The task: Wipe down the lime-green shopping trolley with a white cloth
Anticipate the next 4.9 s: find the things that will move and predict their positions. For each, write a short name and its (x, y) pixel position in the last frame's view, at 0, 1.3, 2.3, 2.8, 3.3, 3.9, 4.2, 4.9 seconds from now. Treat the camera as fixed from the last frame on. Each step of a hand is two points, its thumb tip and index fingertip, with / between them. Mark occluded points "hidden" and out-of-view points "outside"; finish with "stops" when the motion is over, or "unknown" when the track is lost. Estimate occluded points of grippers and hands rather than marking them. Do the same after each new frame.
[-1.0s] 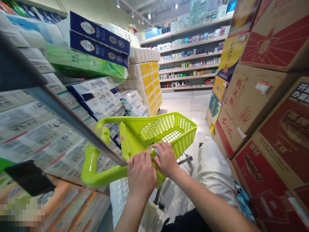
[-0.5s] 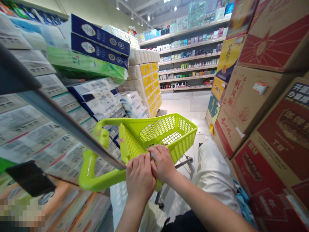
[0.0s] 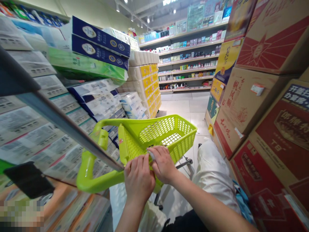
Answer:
white cloth: (151, 155) (162, 149) (164, 148) (165, 148) (163, 149) (161, 149) (168, 148) (174, 145)
left hand: (147, 168)/(149, 155) (146, 168)/(149, 155) (145, 168)/(149, 156) (145, 168)/(149, 155) (142, 165)/(146, 154) (139, 161)/(144, 153) (139, 163)/(144, 153) (142, 164)/(147, 153)
right hand: (155, 161)/(148, 149) (162, 155)/(156, 147) (165, 154)/(159, 147) (165, 154)/(159, 148) (164, 154)/(158, 147) (163, 155)/(157, 146) (169, 153)/(163, 144) (175, 150)/(170, 141)

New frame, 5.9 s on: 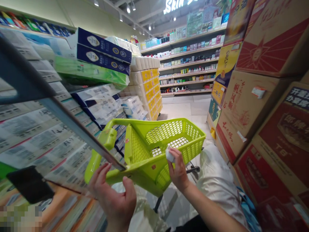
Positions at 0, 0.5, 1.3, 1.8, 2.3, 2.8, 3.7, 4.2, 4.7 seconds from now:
white cloth: (169, 154) (159, 163) (166, 160) (165, 161) (166, 160) (166, 161) (160, 166) (162, 161) (167, 152)
left hand: (127, 174)/(114, 161) (130, 170)/(127, 158) (134, 181)/(130, 164) (148, 170)/(152, 156) (148, 171)/(152, 156) (149, 172)/(153, 155) (149, 173)/(152, 156) (149, 174)/(153, 157) (149, 175)/(153, 158)
right hand: (170, 161)/(168, 151) (163, 166)/(157, 159) (165, 163)/(163, 156) (165, 164)/(161, 159) (167, 164)/(162, 158) (166, 165)/(161, 160) (161, 170)/(155, 167) (163, 168)/(158, 160) (167, 159)/(162, 149)

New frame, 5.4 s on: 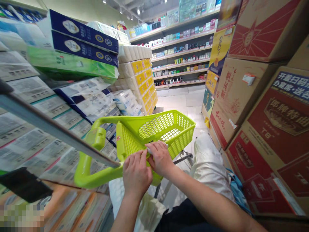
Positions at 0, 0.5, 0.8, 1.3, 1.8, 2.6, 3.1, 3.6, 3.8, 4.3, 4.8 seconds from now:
lime-green shopping trolley: (143, 142) (143, 141) (143, 138) (143, 136) (143, 134) (143, 134) (142, 135) stops
white cloth: (149, 150) (154, 146) (161, 140) (160, 137) (153, 139) (154, 139) (158, 139) (162, 138) (153, 144) (165, 139) (170, 139)
left hand: (144, 165)/(147, 150) (144, 163)/(147, 149) (143, 159)/(146, 146) (141, 153)/(145, 142) (140, 150)/(144, 142) (142, 150)/(144, 143) (141, 150)/(143, 144) (141, 151)/(143, 144) (142, 152)/(144, 145) (141, 153)/(144, 146) (140, 154)/(143, 147)
right hand: (151, 156)/(146, 147) (156, 152)/(150, 144) (162, 145)/(157, 139) (161, 141)/(156, 136) (156, 143)/(150, 137) (156, 144)/(151, 137) (159, 143)/(154, 137) (163, 142)/(158, 136) (156, 147)/(150, 140) (168, 143)/(161, 137) (172, 143)/(166, 136)

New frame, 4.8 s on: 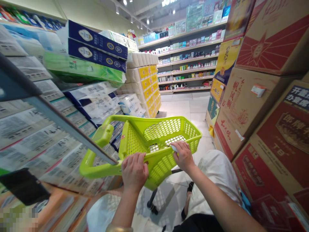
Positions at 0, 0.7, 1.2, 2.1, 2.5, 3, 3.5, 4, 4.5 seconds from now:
white cloth: (174, 148) (173, 149) (166, 150) (177, 145) (177, 146) (172, 148) (166, 150) (166, 148) (168, 146)
left hand: (142, 162)/(146, 155) (159, 160)/(161, 147) (160, 160)/(162, 149) (160, 159)/(161, 149) (159, 159)/(161, 149) (159, 158)/(161, 149) (159, 157)/(160, 149) stops
right hand: (176, 152)/(169, 145) (176, 152)/(171, 145) (169, 154)/(163, 147) (178, 150)/(173, 143) (178, 150)/(173, 143) (174, 152)/(169, 144) (169, 154)/(163, 146) (170, 153)/(165, 144) (170, 150)/(165, 143)

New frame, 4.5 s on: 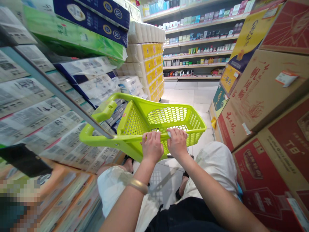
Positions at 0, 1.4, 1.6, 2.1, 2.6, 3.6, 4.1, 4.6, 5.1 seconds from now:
lime-green shopping trolley: (148, 126) (147, 122) (146, 121) (147, 122) (146, 121) (148, 119) (150, 120) (150, 120) (152, 122)
white cloth: (169, 134) (160, 133) (171, 131) (167, 132) (168, 132) (166, 141) (170, 153) (175, 153) (157, 153)
left hand: (159, 142)/(160, 135) (151, 138)/(154, 132) (150, 137)/(152, 132) (150, 138)/(151, 132) (149, 138)/(149, 132) (154, 144)/(156, 131) (151, 144)/(152, 133) (152, 145)/(155, 134) (148, 148)/(152, 140)
right hand: (171, 138)/(167, 131) (163, 136)/(159, 129) (172, 135)/(168, 128) (168, 137)/(163, 129) (171, 137)/(166, 129) (169, 146)/(164, 137) (173, 158)/(165, 149) (177, 158)/(170, 150) (160, 160)/(155, 149)

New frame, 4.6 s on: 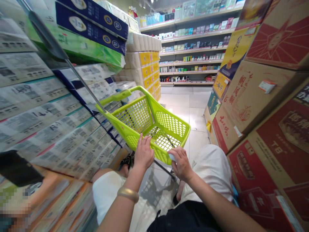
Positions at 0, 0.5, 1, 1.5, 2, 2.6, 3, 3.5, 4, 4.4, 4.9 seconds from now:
white cloth: (172, 157) (155, 157) (151, 154) (153, 157) (153, 155) (152, 155) (166, 160) (163, 169) (161, 166) (156, 162) (156, 163)
left hand: (150, 149)/(152, 138) (145, 152)/(150, 144) (147, 143)/(147, 150) (147, 141)/(148, 145) (149, 142)/(150, 146) stops
right hand: (174, 162)/(167, 153) (157, 164)/(153, 153) (149, 160)/(148, 151) (152, 161)/(150, 151) (153, 162)/(151, 149) (154, 163)/(150, 151) (166, 158)/(164, 146) (165, 172)/(160, 159) (165, 171)/(157, 159) (159, 167)/(154, 157) (161, 168)/(154, 158)

